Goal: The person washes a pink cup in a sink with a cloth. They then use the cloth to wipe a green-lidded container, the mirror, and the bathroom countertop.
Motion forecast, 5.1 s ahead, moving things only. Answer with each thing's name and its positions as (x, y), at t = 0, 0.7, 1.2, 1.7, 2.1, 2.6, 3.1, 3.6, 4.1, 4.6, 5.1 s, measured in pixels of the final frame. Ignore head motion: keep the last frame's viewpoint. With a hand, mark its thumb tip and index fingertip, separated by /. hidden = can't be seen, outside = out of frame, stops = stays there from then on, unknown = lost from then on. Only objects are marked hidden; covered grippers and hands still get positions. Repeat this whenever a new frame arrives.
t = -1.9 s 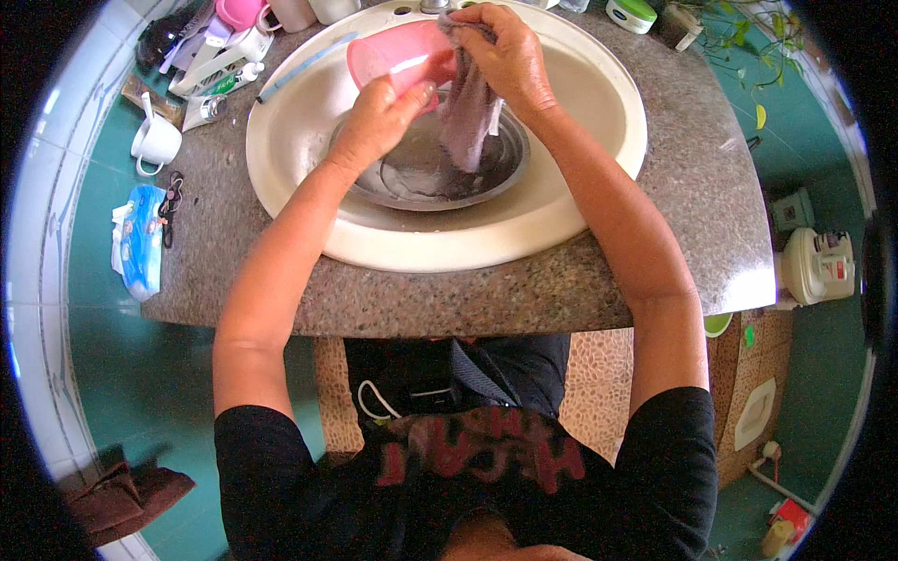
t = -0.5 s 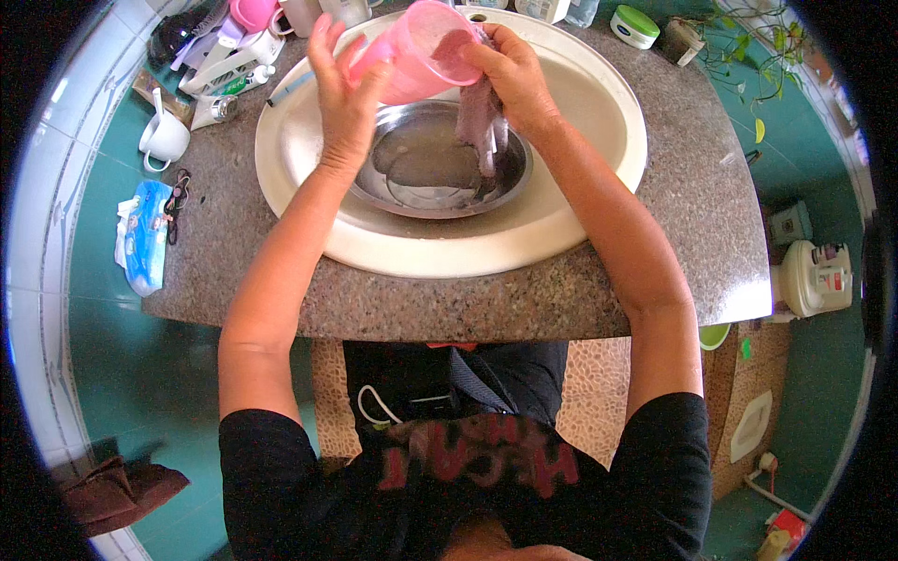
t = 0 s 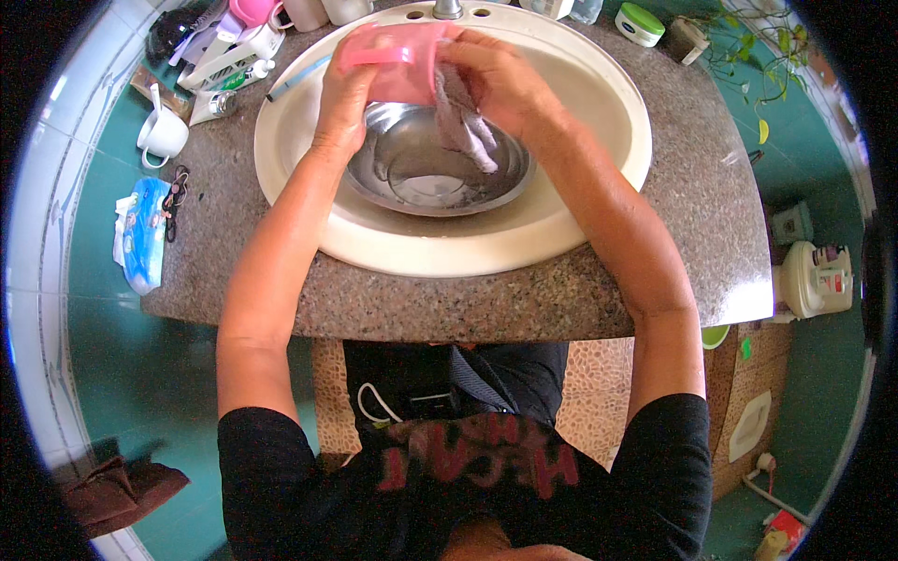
pink plastic cup: (396, 63) (432, 90) (401, 75) (424, 70) (415, 72) (402, 61) (401, 63) (423, 80) (423, 72) (400, 54) (411, 60)
grayish-purple cloth: (462, 118) (450, 163) (419, 164) (456, 153) (431, 179) (421, 150) (417, 176) (458, 159) (444, 188) (426, 142) (436, 167)
left hand: (381, 47)/(379, 33) (420, 56)/(417, 43) (373, 43)/(387, 35) (408, 57)/(411, 37) (379, 43)/(395, 38) (367, 34)/(387, 33) (353, 32)/(382, 27) (385, 44)/(402, 30) (385, 49)/(409, 44) (349, 39)/(382, 31) (364, 36)/(385, 31)
right hand: (441, 49)/(427, 41) (424, 69)/(407, 64) (414, 157)/(397, 117) (453, 35)/(416, 40) (397, 157)/(380, 89) (443, 65)/(398, 66) (394, 148)/(390, 118) (458, 33)/(410, 54) (381, 172)/(378, 90) (506, 2)/(403, 23) (419, 129)/(419, 106)

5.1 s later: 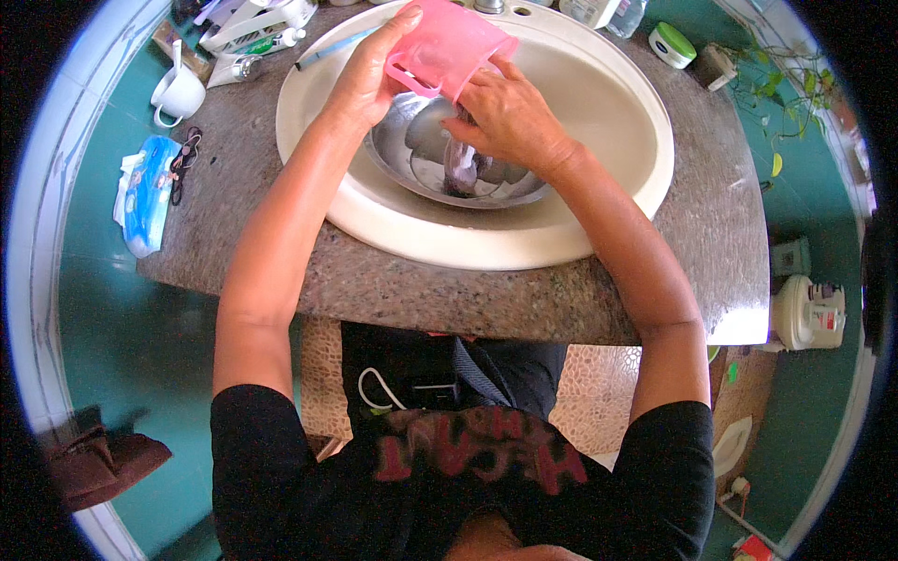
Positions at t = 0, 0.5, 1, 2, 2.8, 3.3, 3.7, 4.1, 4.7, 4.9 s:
pink plastic cup: (449, 48) (440, 45) (444, 53) (442, 33) (403, 23) (429, 24) (462, 42) (434, 31) (456, 55) (417, 40)
grayish-purple cloth: (462, 157) (474, 137) (466, 173) (464, 131) (487, 101) (491, 100) (512, 94) (503, 97) (512, 107) (492, 108)
left hand: (407, 17)/(425, 15) (414, 27)/(425, 4) (400, 11)/(422, 13) outside (370, 6)/outside (435, 36)/outside (474, 65)/outside (446, 39)/(400, 6) (459, 47)/(431, 17) (403, 13)/(399, 8)
right hand: (449, 117)/(453, 95) (474, 48)/(444, 29) (419, 137)/(413, 78) (457, 74)/(450, 61) (488, 60)/(484, 33) (485, 46)/(492, 31) (517, 35)/(521, 22) (492, 41)/(496, 27) (508, 34)/(508, 20) (481, 49)/(483, 35)

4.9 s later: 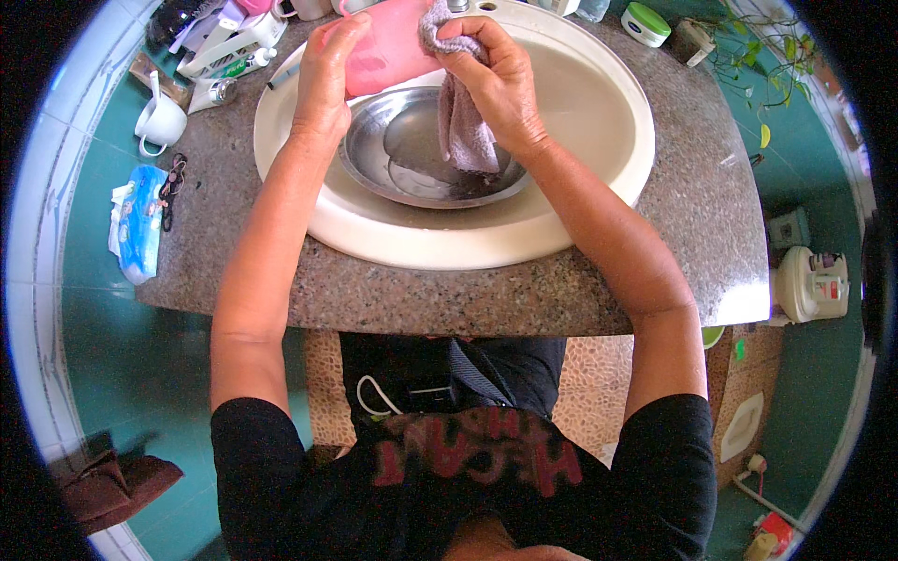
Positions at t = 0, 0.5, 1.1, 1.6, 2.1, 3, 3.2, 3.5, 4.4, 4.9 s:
pink plastic cup: (384, 46) (414, 42) (426, 60) (386, 38) (429, 59) (403, 37) (404, 41) (418, 68) stops
grayish-purple cloth: (463, 107) (480, 98) (486, 103) (462, 97) (483, 107) (468, 96) (452, 115) (459, 120) (486, 113) (481, 106)
left hand: (367, 22)/(365, 17) (421, 51)/(375, 16) (429, 59)/(401, 18) (365, 17)/(350, 13) (432, 71)/(409, 24) (428, 67)/(367, 10) (433, 72)/(381, 10) (445, 95)/(418, 19) (425, 60)/(407, 21) (435, 58)/(416, 32)
right hand: (447, 49)/(447, 35) (469, 40)/(471, 21) (477, 35)/(475, 23) (445, 57)/(446, 45) (474, 49)/(469, 41) (458, 47)/(459, 29) (435, 62)/(430, 40) (439, 55)/(431, 35) (486, 25)/(460, 14) (473, 24)/(461, 16)

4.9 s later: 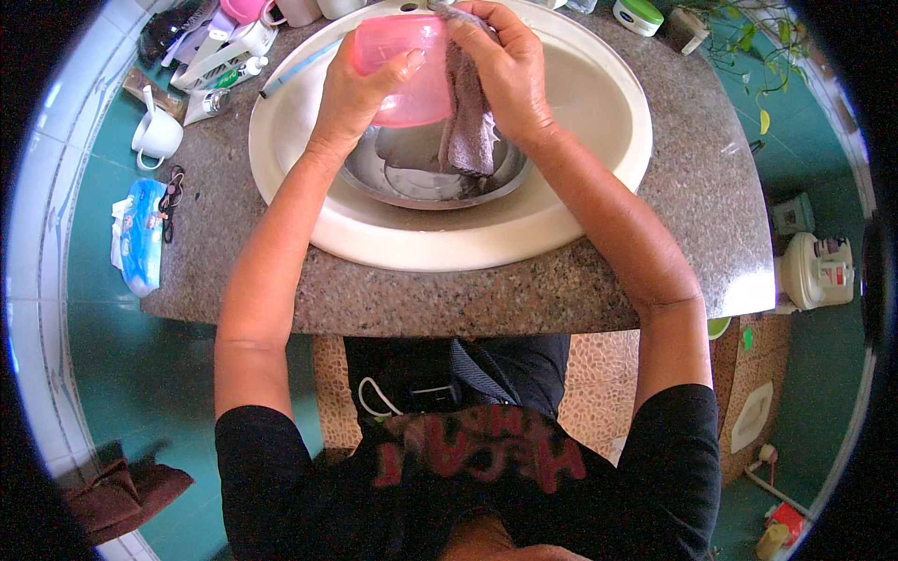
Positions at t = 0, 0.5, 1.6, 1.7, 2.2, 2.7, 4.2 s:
pink plastic cup: (406, 70) (400, 74) (432, 81) (430, 85) (415, 84) (415, 77) (407, 65)
grayish-purple cloth: (469, 104) (466, 106) (488, 124) (482, 127) (473, 132) (488, 121) (473, 98)
left hand: (419, 59)/(400, 33) (420, 63)/(400, 40) (439, 93)/(418, 27) (449, 113)/(427, 30) (440, 113)/(406, 44) (434, 102)/(403, 32) (399, 46)/(400, 30)
right hand: (455, 22)/(443, 14) (450, 26)/(443, 20) (461, 29)/(448, 28) (463, 26)/(447, 27) (422, 57)/(416, 45) (446, 45)/(440, 37) (458, 23)/(449, 15)

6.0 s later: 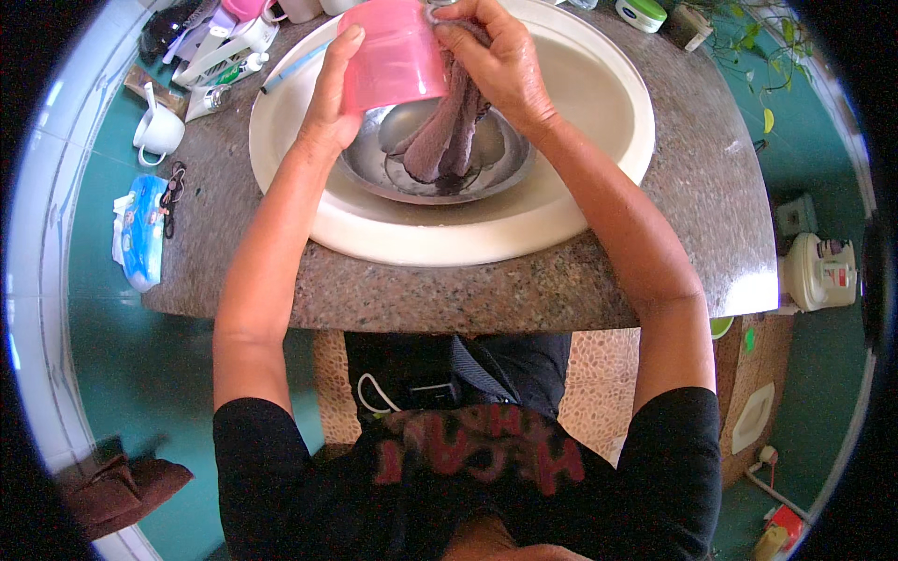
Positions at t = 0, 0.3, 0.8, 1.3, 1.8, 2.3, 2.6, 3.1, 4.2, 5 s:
pink plastic cup: (391, 53) (410, 49) (403, 75) (396, 70) (370, 57) (395, 53) (393, 58) (408, 57) (422, 71) (410, 64)
grayish-purple cloth: (452, 115) (481, 99) (478, 107) (456, 111) (428, 81) (463, 116) (457, 119) (474, 114) (451, 132) (491, 88)
left hand: (359, 28)/(385, 24) (363, 28)/(389, 26) (399, 53)/(403, 32) (399, 47)/(394, 29) (346, 27)/(368, 24) (359, 31)/(371, 20) (385, 40)/(382, 17) (436, 80)/(387, 11) (446, 97)/(420, 30) (389, 49)/(376, 15)
right hand: (441, 31)/(440, 25) (453, 24)/(450, 7) (451, 16)/(444, 16) (443, 22)/(440, 19) (406, 63)/(399, 48) (444, 33)/(444, 26) (431, 36)/(433, 28) (454, 17)/(447, 20) (430, 46)/(429, 39) (483, 11)/(477, 18)

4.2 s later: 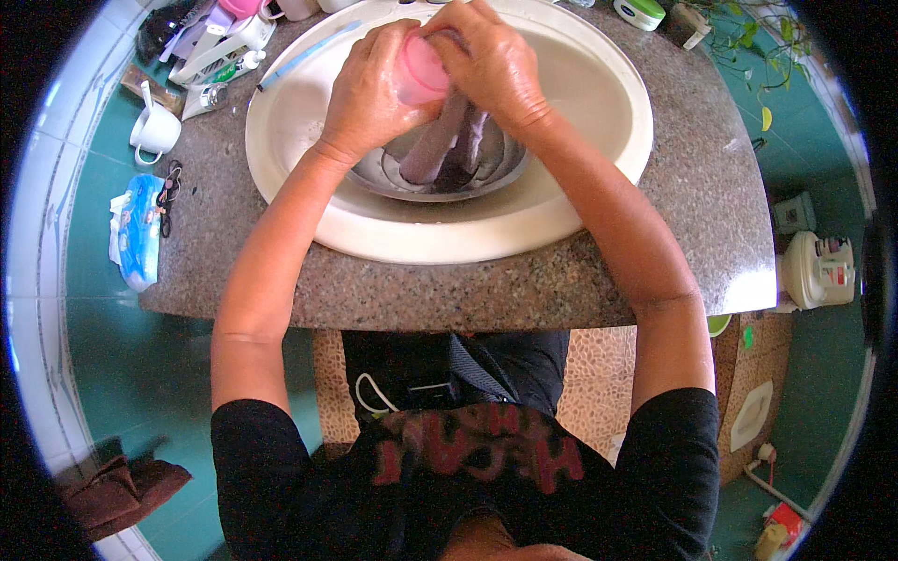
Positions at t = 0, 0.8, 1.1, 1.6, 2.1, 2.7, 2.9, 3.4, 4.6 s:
pink plastic cup: (420, 67) (407, 60) (404, 76) (404, 87) (388, 76) (391, 80) (380, 76) (404, 87) (392, 42)
grayish-purple cloth: (449, 129) (488, 85) (472, 100) (465, 114) (457, 115) (459, 110) (451, 113) (454, 129) (472, 107)
left hand: (444, 93)/(418, 26) (386, 46)/(373, 12) (375, 40)/(394, 31) (382, 48)/(401, 32) (342, 30)/(393, 33) (337, 34)/(388, 33) (320, 31)/(380, 25) (367, 31)/(403, 42) (321, 18)/(366, 12)
right hand: (428, 43)/(426, 35) (481, 7)/(474, 14) (443, 18)/(437, 24) (433, 19)/(427, 24) (431, 23)/(427, 22) (435, 19)/(431, 18) (425, 22)/(421, 24) (420, 42)/(417, 29) (454, 19)/(449, 23)

